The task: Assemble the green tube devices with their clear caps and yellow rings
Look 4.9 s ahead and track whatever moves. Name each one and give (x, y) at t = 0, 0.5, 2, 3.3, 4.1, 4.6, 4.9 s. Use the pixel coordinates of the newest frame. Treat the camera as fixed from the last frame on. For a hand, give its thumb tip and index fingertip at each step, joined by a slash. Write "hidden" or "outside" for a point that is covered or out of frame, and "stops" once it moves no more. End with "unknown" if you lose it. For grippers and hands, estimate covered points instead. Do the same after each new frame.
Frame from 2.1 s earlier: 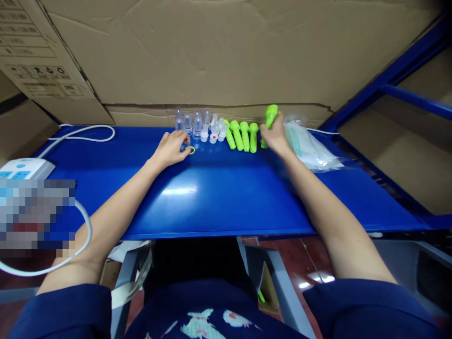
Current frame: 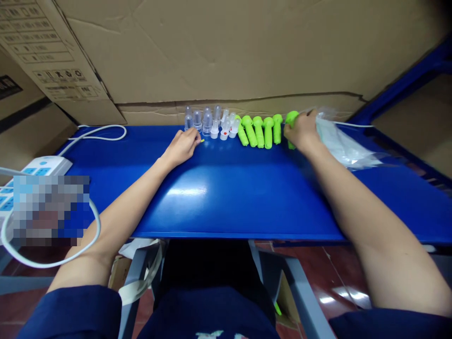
green tube handle: (291, 128) (252, 129) (224, 157) (230, 156) stops
yellow ring: (201, 141) (202, 135) (214, 130) (221, 133) stops
left hand: (197, 141)/(200, 144) (199, 132)/(200, 135) (211, 132)/(215, 130) (221, 133)/(224, 131) stops
right hand: (286, 126)/(295, 118) (242, 123)/(249, 109) (215, 151)/(216, 141) (217, 144)/(224, 121) (217, 140)/(218, 126) (217, 141)/(218, 129) (218, 141)/(219, 130)

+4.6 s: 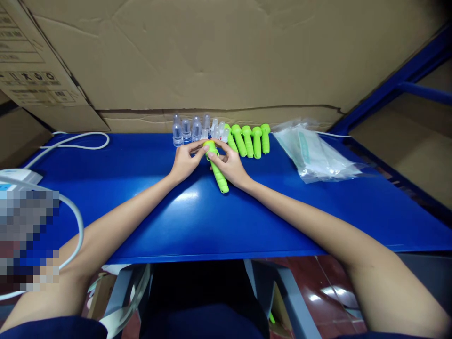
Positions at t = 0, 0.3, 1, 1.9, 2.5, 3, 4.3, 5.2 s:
left hand: (212, 147)/(212, 141) (213, 147)/(212, 142) (211, 148)/(209, 144) (208, 150)/(210, 143) (208, 153)/(213, 144) (208, 159)/(215, 149) (212, 154)/(207, 148) (211, 155)/(210, 149)
right hand: (206, 153)/(207, 139) (206, 154)/(208, 140) (206, 155)/(209, 148) (207, 153)/(209, 138) (208, 153)/(212, 147) (209, 152)/(215, 149) (208, 156)/(216, 142) (206, 157)/(215, 146)

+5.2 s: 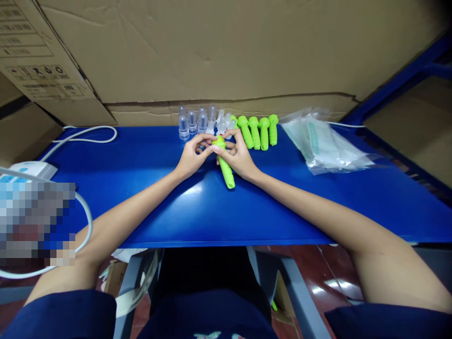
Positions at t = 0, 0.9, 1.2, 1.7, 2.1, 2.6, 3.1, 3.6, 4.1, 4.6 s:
green tube handle: (225, 164) (226, 160) (225, 159) (226, 159) (226, 159) (227, 159) (228, 162) (223, 154) (216, 156) (223, 154)
left hand: (218, 147)/(216, 140) (216, 147)/(212, 141) (214, 146)/(212, 141) (217, 146)/(212, 140) (216, 146)/(214, 142) (218, 146)/(213, 141) (219, 146)/(215, 145) (213, 142)/(209, 136) (212, 140)/(207, 140) (218, 142)/(209, 137)
right hand: (213, 148)/(221, 137) (218, 142)/(223, 141) (212, 152)/(221, 140) (210, 153)/(221, 138) (212, 152)/(221, 139) (212, 151)/(224, 140) (212, 151)/(227, 143) (211, 149)/(212, 143) (213, 154)/(204, 140) (213, 151)/(207, 145)

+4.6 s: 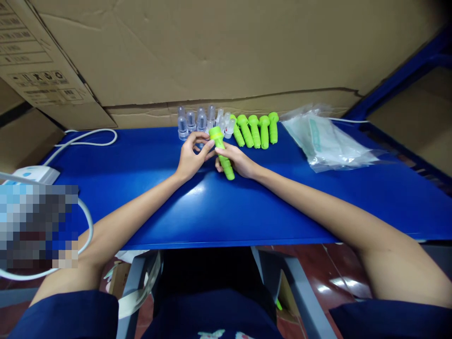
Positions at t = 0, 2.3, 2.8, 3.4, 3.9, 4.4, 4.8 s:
green tube handle: (222, 154) (284, 128) stops
yellow ring: (217, 136) (284, 117) (284, 117) hidden hidden hidden hidden
left hand: (217, 142)/(208, 137) (214, 143)/(216, 143) (215, 144)/(217, 144) (209, 147)/(214, 144) (210, 147)/(216, 146) (208, 148)/(214, 146) (201, 181)/(203, 179)

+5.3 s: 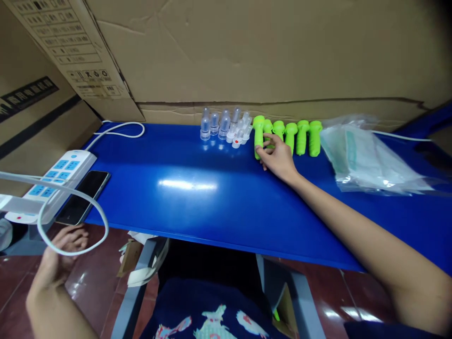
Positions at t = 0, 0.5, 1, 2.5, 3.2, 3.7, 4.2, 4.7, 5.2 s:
green tube handle: (258, 137) (258, 136) (258, 136) (260, 134) (279, 119) (276, 120) (262, 128) (249, 135) (245, 138)
white translucent insert: hidden hidden hidden (231, 132) (235, 132) (239, 131) (226, 130) (211, 125) (216, 129)
left hand: (88, 230)/(84, 229) (77, 221)/(68, 224) (72, 212)/(63, 227) unknown
right hand: (255, 147)/(260, 134) (255, 147)/(259, 134) (256, 147)/(259, 135) (253, 145)/(262, 129) (264, 139)/(278, 116) (260, 140)/(276, 115) unknown

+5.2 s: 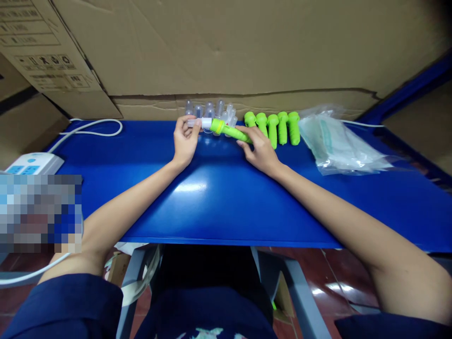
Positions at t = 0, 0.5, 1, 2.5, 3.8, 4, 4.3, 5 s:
green tube handle: (230, 132) (230, 133) (231, 136) (251, 134) (245, 138) stops
green tube handle: (251, 123) (251, 123) (251, 123) (251, 123) (251, 123) (251, 123) (251, 128) (274, 107)
white translucent insert: (200, 123) (200, 125) (204, 127) (241, 109) (238, 119) stops
left hand: (199, 119)/(196, 117) (202, 121)/(198, 119) (214, 131)/(205, 122) (203, 121)/(208, 116) (202, 119)/(209, 130) (203, 118)/(209, 131) (202, 119)/(210, 132) (210, 127)/(213, 137)
right hand: (237, 142)/(232, 129) (237, 142)/(232, 130) (236, 144)/(231, 132) (244, 134)/(244, 113) (254, 115)/(250, 111) (253, 118)/(255, 113) (248, 122)/(250, 116) (269, 100)/(276, 87)

